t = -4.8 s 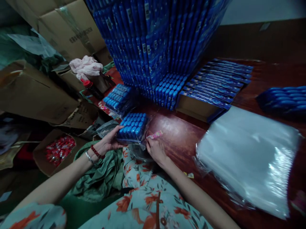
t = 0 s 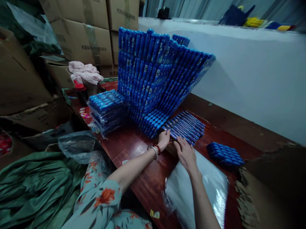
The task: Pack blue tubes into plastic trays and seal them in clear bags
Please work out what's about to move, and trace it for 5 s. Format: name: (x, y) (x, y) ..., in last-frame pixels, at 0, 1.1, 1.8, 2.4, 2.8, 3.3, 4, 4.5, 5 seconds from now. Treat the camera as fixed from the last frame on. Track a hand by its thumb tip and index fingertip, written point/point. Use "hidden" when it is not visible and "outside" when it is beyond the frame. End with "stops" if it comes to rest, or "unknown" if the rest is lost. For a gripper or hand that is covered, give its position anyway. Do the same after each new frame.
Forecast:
shallow cardboard tray: (173, 144) (138, 168) (137, 161) (136, 170) (136, 170) (135, 174) (132, 175) (131, 175) (137, 186)
block of blue tubes: (154, 121) (153, 120) (153, 123) (137, 155) (137, 157) (140, 160) (139, 165) stops
left hand: (170, 130)/(173, 136) (128, 161)/(130, 165) (147, 120)/(143, 123) (126, 149)/(125, 145) (125, 153)/(121, 147) (130, 176)/(122, 164) (123, 145)/(126, 141) (101, 137)/(103, 138) (85, 107)/(84, 105)
right hand: (175, 143)/(177, 137) (148, 125)/(151, 117) (158, 110)/(160, 114) (148, 148)/(151, 151) (149, 150)/(153, 150) (149, 144)/(147, 138) (143, 143)/(145, 142) (145, 142)/(145, 139) (148, 139)/(156, 127)

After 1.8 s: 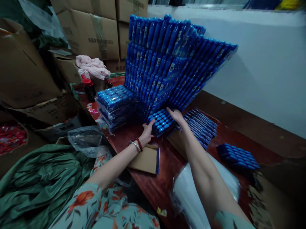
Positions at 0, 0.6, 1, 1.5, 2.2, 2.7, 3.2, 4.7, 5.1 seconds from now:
shallow cardboard tray: (144, 160) (144, 168) (143, 168) (143, 172) (140, 173) (139, 174) (144, 189) stops
block of blue tubes: (161, 121) (145, 153) (145, 155) (148, 159) (146, 163) stops
left hand: (155, 118)/(151, 121) (134, 147)/(133, 142) (133, 151)/(129, 144) (138, 175)/(130, 161) (131, 143)/(133, 139) (109, 133)/(110, 135) (93, 103)/(92, 101) (172, 193)/(180, 172) (175, 170)/(174, 175)
right hand: (167, 108)/(169, 112) (157, 147)/(159, 150) (157, 149)/(161, 149) (157, 143)/(155, 137) (151, 141)/(152, 141) (153, 141)/(153, 137) (158, 139)/(166, 126) (185, 186)/(186, 195) (189, 173)/(183, 172)

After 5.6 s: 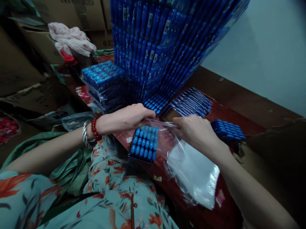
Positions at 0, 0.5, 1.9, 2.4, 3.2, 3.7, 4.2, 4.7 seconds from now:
clear plastic bag: (170, 143) (160, 89) (144, 128) (147, 130) (147, 129) (144, 128) (143, 129) (147, 131)
left hand: (150, 124)/(150, 127) (127, 81)/(125, 85) (128, 145)/(133, 142) (132, 140)/(131, 138) (127, 154)/(129, 151) (128, 148)/(133, 148) (126, 148)/(130, 148) (129, 148)/(131, 149)
right hand: (173, 128)/(175, 130) (191, 96)/(191, 94) (155, 143)/(156, 142) (159, 145)/(160, 139) (159, 156)/(158, 152) (158, 143)/(158, 148) (159, 144)/(159, 147) (160, 155)/(158, 160)

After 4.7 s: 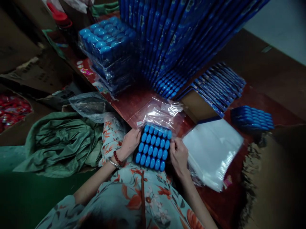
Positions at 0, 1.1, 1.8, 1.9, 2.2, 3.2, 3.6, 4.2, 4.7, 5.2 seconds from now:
shallow cardboard tray: (152, 153) (151, 152) (168, 114) (168, 112) (171, 110) (165, 116) (157, 120) (169, 118) (163, 117) (157, 125)
block of blue tubes: (154, 148) (152, 146) (177, 89) (177, 86) (175, 78) (166, 92) (164, 106) (169, 109) (161, 99) (160, 108)
clear plastic bag: (160, 116) (154, 142) (172, 97) (172, 96) (169, 94) (166, 102) (163, 112) (173, 111) (163, 110) (159, 118)
left hand: (139, 133)/(141, 134) (123, 170)/(130, 174) (159, 69)/(156, 73) (159, 65)/(158, 68) (168, 54)/(169, 53) (142, 56)/(145, 70) (159, 96)/(162, 104) (162, 140)/(167, 143) (147, 131)/(152, 131) (141, 99)/(149, 99)
right hand: (173, 142)/(171, 146) (171, 174)/(173, 183) (223, 70)/(221, 81) (231, 64)/(234, 71) (190, 61)/(182, 46) unknown

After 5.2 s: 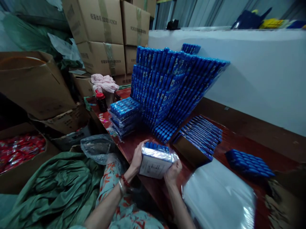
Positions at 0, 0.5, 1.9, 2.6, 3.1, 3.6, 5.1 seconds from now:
shallow cardboard tray: (156, 164) (126, 139) (123, 102) (126, 101) stops
block of blue tubes: (157, 149) (128, 128) (123, 96) (126, 96) stops
clear plastic bag: (158, 158) (127, 134) (123, 100) (126, 99) stops
shallow cardboard tray: (191, 151) (191, 151) (191, 151) (188, 148) (159, 167) (156, 169) (150, 177)
block of blue tubes: (165, 131) (165, 131) (165, 131) (165, 131) (165, 131) (163, 131) (157, 174)
left hand: (144, 142)/(149, 141) (118, 110)/(123, 117) unknown

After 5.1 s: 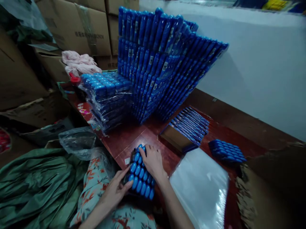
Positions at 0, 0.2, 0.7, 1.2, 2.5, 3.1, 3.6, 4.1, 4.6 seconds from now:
shallow cardboard tray: (136, 173) (135, 176) (138, 181) (138, 186) (142, 177) (149, 180) (147, 194) stops
block of blue tubes: (142, 173) (142, 175) (144, 180) (144, 184) (144, 168) (151, 171) (150, 176) stops
clear plastic bag: (201, 188) (201, 188) (201, 188) (201, 188) (201, 188) (198, 192) (199, 204) (195, 198) (166, 142)
left hand: (132, 182)/(132, 167) (132, 182)/(131, 166) (134, 189)/(131, 170) (135, 189)/(130, 172) (132, 173)/(131, 162) (140, 179)/(139, 158) (163, 171)/(164, 175) (175, 163)/(170, 160) (138, 124)/(140, 125)
right hand: (140, 149)/(143, 149) (140, 149)/(143, 150) (143, 153)/(143, 151) (139, 157)/(141, 156) (164, 164)/(163, 159) (193, 182)/(191, 188) (180, 174)/(182, 181) (180, 161)/(178, 163) (184, 135)/(182, 134)

